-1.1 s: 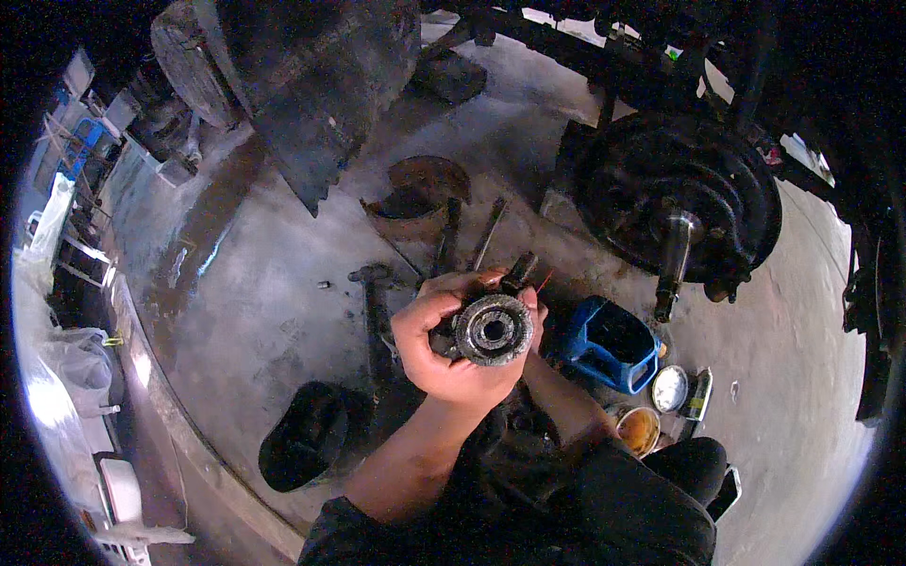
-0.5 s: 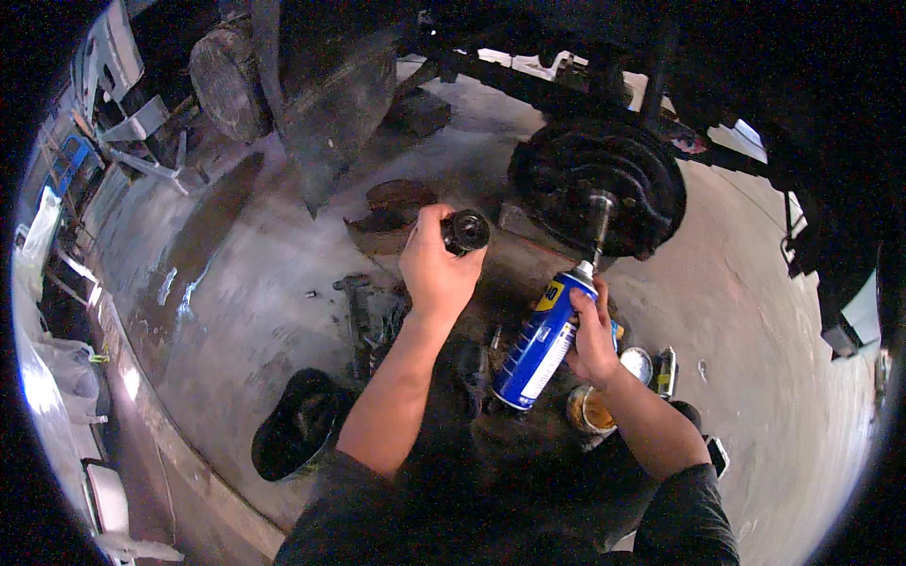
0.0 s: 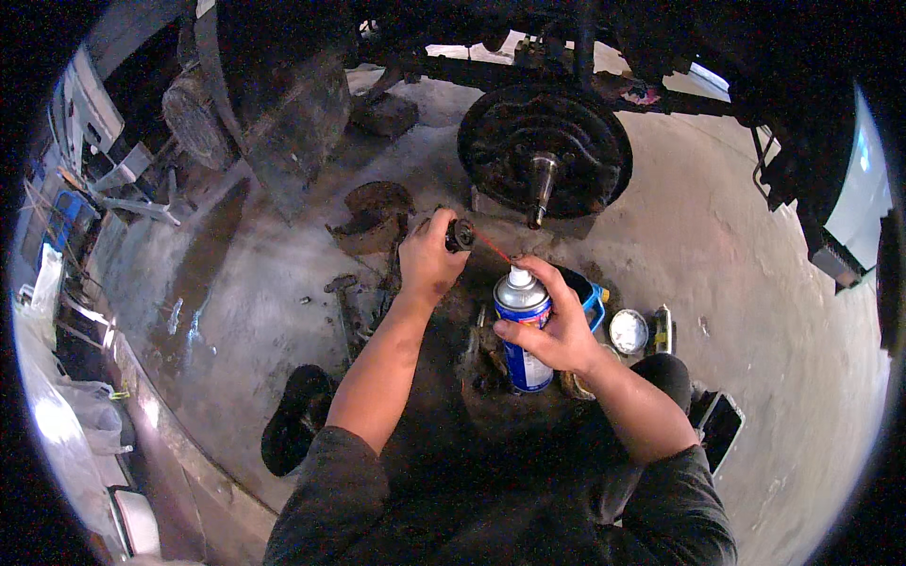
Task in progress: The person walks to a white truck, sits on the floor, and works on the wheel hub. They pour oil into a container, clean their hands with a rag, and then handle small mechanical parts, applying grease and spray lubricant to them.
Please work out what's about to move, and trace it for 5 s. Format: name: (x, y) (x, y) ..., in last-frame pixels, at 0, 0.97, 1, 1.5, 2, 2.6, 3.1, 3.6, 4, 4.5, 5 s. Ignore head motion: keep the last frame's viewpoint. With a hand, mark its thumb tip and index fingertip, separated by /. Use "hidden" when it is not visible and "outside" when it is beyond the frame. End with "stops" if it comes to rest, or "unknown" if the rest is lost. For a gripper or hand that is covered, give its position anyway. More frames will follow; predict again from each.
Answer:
dark metal brake wheel cylinder: (459, 235) (459, 237) (459, 237) (461, 239) (463, 239) (448, 231) (435, 223) (433, 222) (438, 221) (437, 223) (424, 217)
left hand: (463, 248)/(450, 219) (462, 251)/(452, 222) (462, 251)/(452, 222) (467, 252)/(458, 222) (473, 250)/(461, 222) (469, 244)/(447, 216) (458, 230)/(431, 211) (457, 229)/(427, 210) (461, 228)/(436, 210) (461, 230)/(436, 213) (450, 222)/(433, 213)
right hand: (500, 329)/(517, 259) (484, 320)/(499, 263) (483, 320)/(499, 263) (488, 320)/(502, 263) (490, 317)/(507, 264) (513, 304)/(536, 246) (489, 314)/(508, 262) (483, 309)/(504, 256) (491, 310)/(511, 260) (492, 313)/(511, 261) (517, 339)/(532, 300)

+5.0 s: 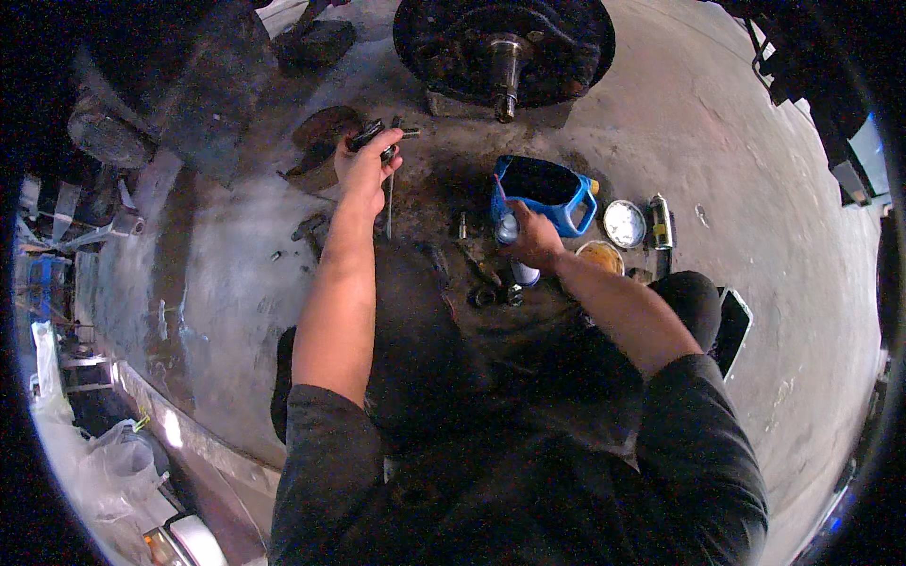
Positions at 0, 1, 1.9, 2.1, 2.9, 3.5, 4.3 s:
dark metal brake wheel cylinder: (368, 137) (495, 139) (572, 165) (568, 162) (544, 167) (560, 164) (596, 159)
blue spray lubricant can with red straw: (517, 249) (553, 288) stops
small dark cleaning brush: hidden hidden (653, 150) (655, 149) (660, 153) (656, 147) (625, 143)
left hand: (398, 136)/(378, 130) (527, 158)/(503, 127) (595, 183)/(571, 151) (586, 171)/(563, 144) (557, 180)/(544, 157) (532, 156)/(533, 155) (611, 181)/(596, 141)
right hand: (504, 252)/(513, 205) (550, 220)/(571, 188) (641, 152)/(644, 133) (648, 150)/(651, 142) (652, 155)/(653, 146) (649, 149)/(651, 139) (632, 153)/(630, 136)

